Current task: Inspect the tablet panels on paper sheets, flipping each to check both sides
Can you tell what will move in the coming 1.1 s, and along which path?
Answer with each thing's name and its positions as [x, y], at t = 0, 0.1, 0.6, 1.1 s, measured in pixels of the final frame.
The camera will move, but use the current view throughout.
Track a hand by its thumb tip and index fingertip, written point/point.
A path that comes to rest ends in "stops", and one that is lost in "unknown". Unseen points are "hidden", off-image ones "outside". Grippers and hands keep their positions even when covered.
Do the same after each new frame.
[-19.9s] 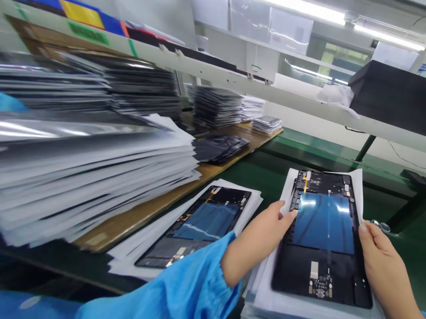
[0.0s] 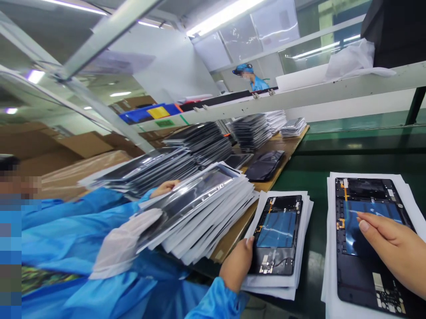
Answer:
black tablet panel with blue film: [276, 234] [277, 235] [261, 242] [261, 242]
left hand: [252, 237]/[252, 246] [252, 238]/[247, 238] [275, 225]/[270, 217] [338, 218]/[338, 229]
right hand: [361, 223]/[350, 217] [361, 222]/[351, 217] [399, 211]/[401, 205] [410, 202]/[409, 209]

